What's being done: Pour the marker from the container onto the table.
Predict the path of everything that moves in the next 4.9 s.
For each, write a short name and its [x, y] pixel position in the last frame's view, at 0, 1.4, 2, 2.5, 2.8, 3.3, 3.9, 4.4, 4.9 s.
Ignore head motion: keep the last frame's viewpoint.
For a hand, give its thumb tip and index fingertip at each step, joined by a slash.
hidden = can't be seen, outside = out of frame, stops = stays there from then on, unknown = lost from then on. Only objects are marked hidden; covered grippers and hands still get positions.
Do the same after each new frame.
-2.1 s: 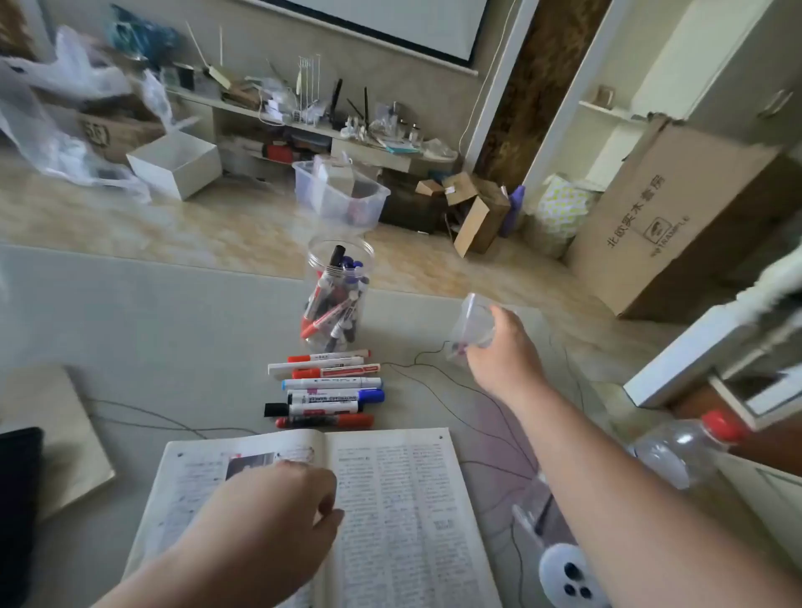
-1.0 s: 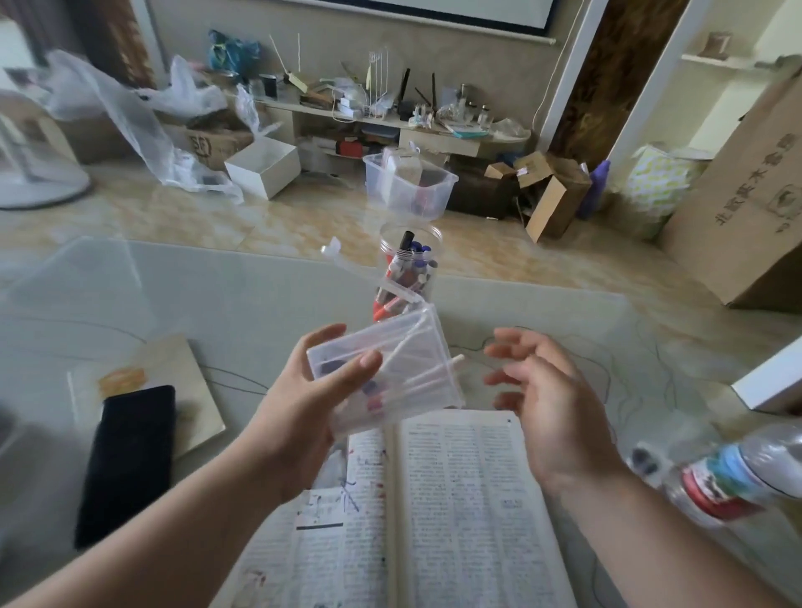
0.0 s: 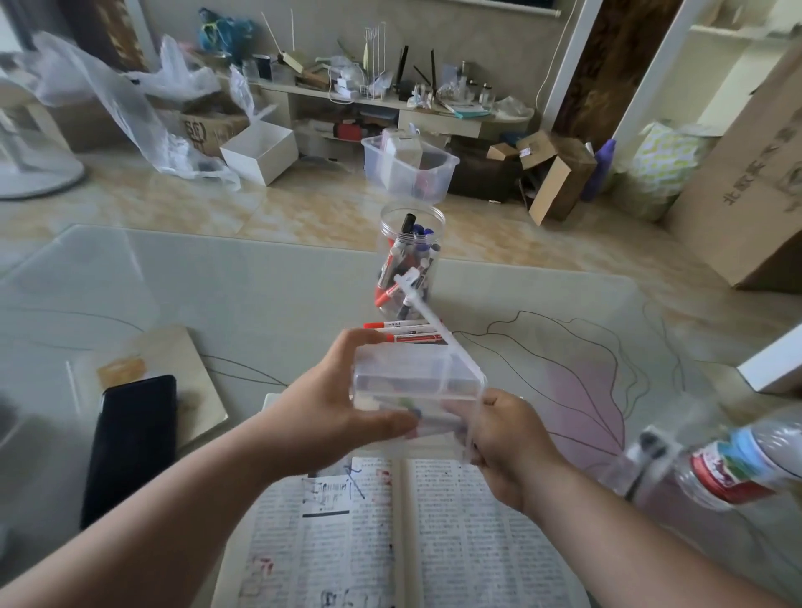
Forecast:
clear plastic box with hinged lid: [416, 395] [338, 312] [320, 336] [309, 295] stops
clear round plastic jar: [409, 257] [409, 257] [409, 257] [409, 257] [409, 257] [409, 257] [403, 260] [408, 313] [435, 364]
bunch of thin white pens: [432, 424] [455, 420] [442, 390] [439, 378] [438, 382] [429, 395] [409, 387] stops
thin white pen with blue grip: hidden [453, 432] [453, 409] [449, 404] [446, 404] [437, 410] [440, 445] stops
bunch of assorted markers: [407, 265] [407, 265] [407, 265] [407, 265] [407, 265] [407, 265] [394, 267] [401, 317] [437, 365]
left hand: [415, 420]/[395, 338] [318, 335]/[342, 331] [342, 389]/[311, 338] [303, 339]/[293, 312] [313, 366]/[298, 340] [408, 472]/[408, 439] [387, 413]/[384, 410] [349, 305]/[394, 344] [407, 360]/[369, 289]
right hand: [441, 403]/[446, 416] [470, 398]/[478, 413] [450, 418]/[465, 392] [444, 414]/[470, 398] [440, 412]/[467, 399] [434, 405]/[462, 384] [406, 248]/[423, 251] [471, 331]/[504, 351] [523, 347]/[467, 349]

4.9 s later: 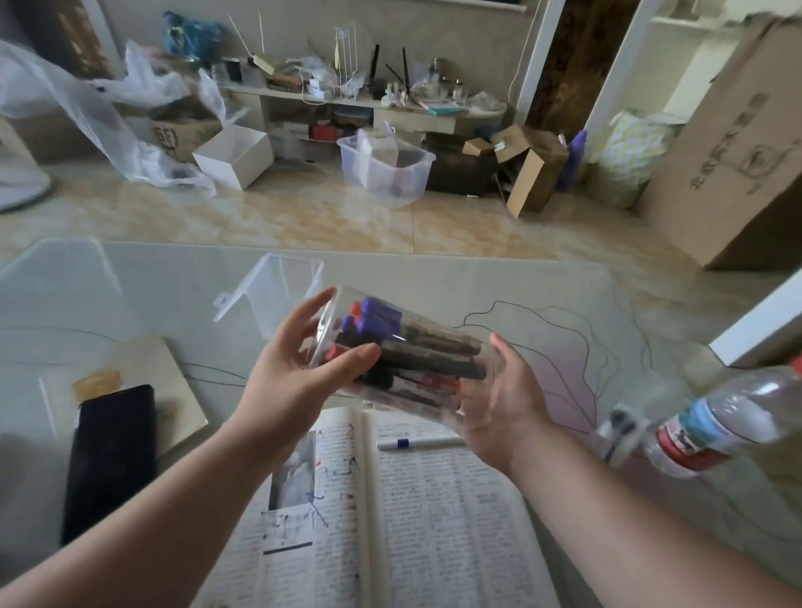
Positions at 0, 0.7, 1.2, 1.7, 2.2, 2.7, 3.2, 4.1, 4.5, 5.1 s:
clear round plastic jar: [405, 356] [386, 385] [307, 367] [315, 382] [327, 376] [343, 363] [307, 323] [284, 352] [401, 334] [501, 283]
bunch of assorted markers: [407, 357] [404, 400] [417, 406] [426, 452] [439, 435] [448, 403] [441, 407] [436, 402] stops
left hand: [374, 353]/[338, 288] [360, 409]/[335, 322] [264, 393]/[263, 311] [296, 419]/[278, 316] [328, 410]/[291, 294] [363, 390]/[334, 281] [332, 352]/[281, 261] [179, 310]/[212, 354] [321, 342]/[362, 382] [384, 377]/[387, 430]
right hand: [492, 336]/[439, 340] [452, 369]/[446, 389] [464, 370]/[461, 392] outside/[392, 595] [399, 540]/[384, 484] [420, 458]/[413, 455] [415, 473]/[411, 468] [393, 464]/[399, 426] [428, 385]/[477, 316] [484, 284]/[511, 274]

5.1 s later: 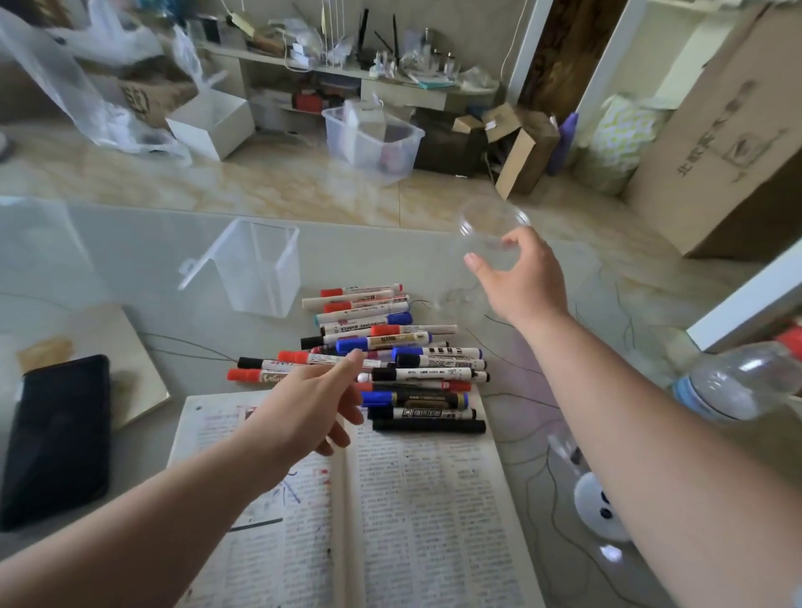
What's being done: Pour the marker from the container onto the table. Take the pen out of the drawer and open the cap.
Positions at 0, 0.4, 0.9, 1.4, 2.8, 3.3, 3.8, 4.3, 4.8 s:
thin white pen with blue grip: [446, 590] [446, 590] [446, 590] outside outside [424, 452] [441, 424] [418, 408] [428, 394]
white marker with red cap: [254, 412] [254, 412] [254, 412] [254, 412] [254, 412] [254, 412] [254, 412] [254, 412] [235, 415]
open book: [345, 504] [345, 504] [345, 504] [345, 504] [345, 504] [345, 504] [348, 519] [357, 545] [360, 550]
left hand: [359, 348]/[361, 404] [389, 402]/[370, 425] outside outside outside [373, 603]/[389, 585] [367, 521]/[370, 418] [369, 579]/[376, 444] [345, 504]/[317, 418]
right hand: [469, 254]/[497, 245] [461, 307]/[518, 250] outside outside outside outside/[450, 519] [425, 417]/[424, 420] [414, 407]/[422, 413] [413, 400]/[423, 411]

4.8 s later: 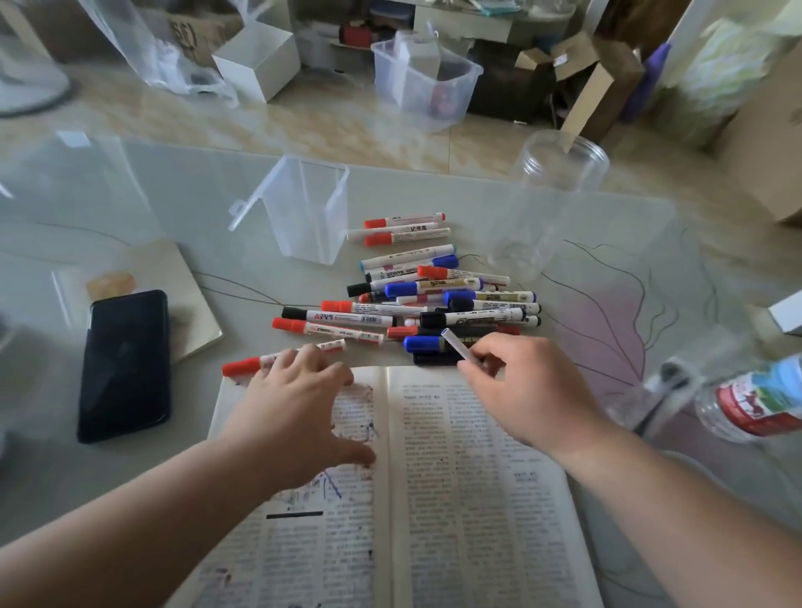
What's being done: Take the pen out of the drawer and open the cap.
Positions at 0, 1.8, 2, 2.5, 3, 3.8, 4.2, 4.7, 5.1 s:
clear plastic box with hinged lid: [307, 209] [406, 178] [406, 188] stops
thin white pen with blue grip: [467, 353] [447, 352] [480, 285] [511, 258] [499, 291] [513, 330] [484, 354] [507, 374] [529, 341]
white marker with red cap: [283, 357] [284, 356] [284, 356] [284, 356] [315, 361] [387, 361] stops
left hand: [389, 454]/[363, 367] [376, 172]/[382, 185] [374, 181]/[381, 198] [394, 193]/[403, 177] [314, 351]/[318, 345] [449, 309]/[441, 325] [425, 388]/[408, 443] [431, 374]/[420, 444] [360, 320]/[365, 366]
right hand: [465, 358]/[474, 370] [425, 381]/[452, 406] [462, 305]/[457, 301] [493, 274]/[492, 291] [475, 288]/[479, 310] [476, 300]/[485, 332] [462, 322]/[463, 348] [465, 338]/[451, 389] [495, 328]/[502, 368]

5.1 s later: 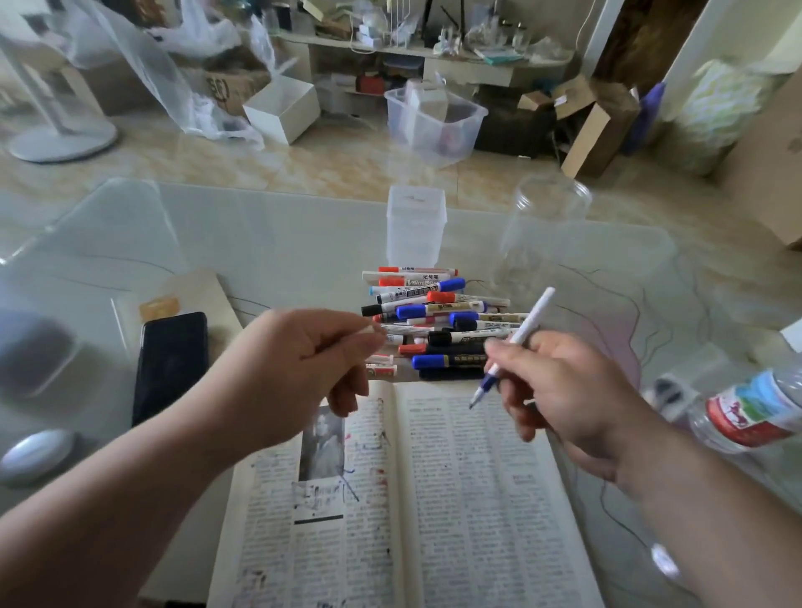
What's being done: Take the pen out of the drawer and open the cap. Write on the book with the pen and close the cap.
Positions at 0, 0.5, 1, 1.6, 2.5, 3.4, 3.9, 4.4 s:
thin white pen with blue grip: [513, 347] [434, 389] [422, 431] [430, 418] [426, 426] [473, 380] [479, 366] [484, 385]
left hand: [375, 330]/[379, 367] [404, 359]/[403, 356] [417, 390]/[401, 404] [402, 398]/[407, 398] [405, 409]/[407, 412] [392, 363]/[413, 355] [398, 376]/[386, 385] [411, 467]/[389, 459]
right hand: [489, 340]/[495, 374] [423, 409]/[471, 430] [419, 443]/[470, 457] [432, 439]/[491, 453] [427, 466]/[490, 476] [446, 379]/[458, 422] [440, 397]/[456, 400] [451, 384]/[446, 392]

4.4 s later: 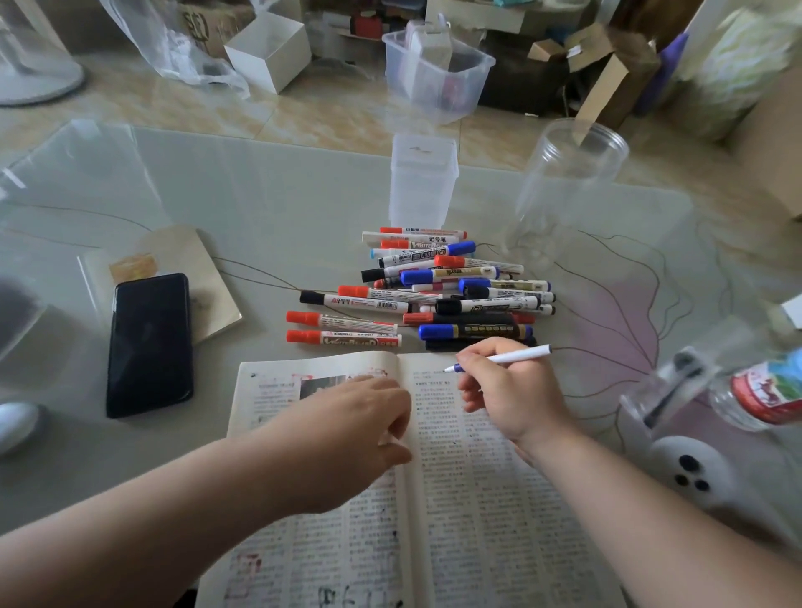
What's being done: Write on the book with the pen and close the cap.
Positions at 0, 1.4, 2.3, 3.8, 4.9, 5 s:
thin white pen with blue grip: [499, 359] [474, 361] [475, 368] [540, 327] [514, 335] [507, 337]
left hand: [421, 448]/[396, 439] [425, 468]/[400, 471] [421, 466]/[399, 468] [423, 335]/[448, 358] [452, 372]/[451, 389] [453, 390]/[443, 405]
right hand: [462, 357]/[457, 366] [445, 367]/[451, 376] [443, 373]/[452, 382] [505, 332]/[506, 332] [469, 344]/[472, 357] [460, 349]/[465, 369]

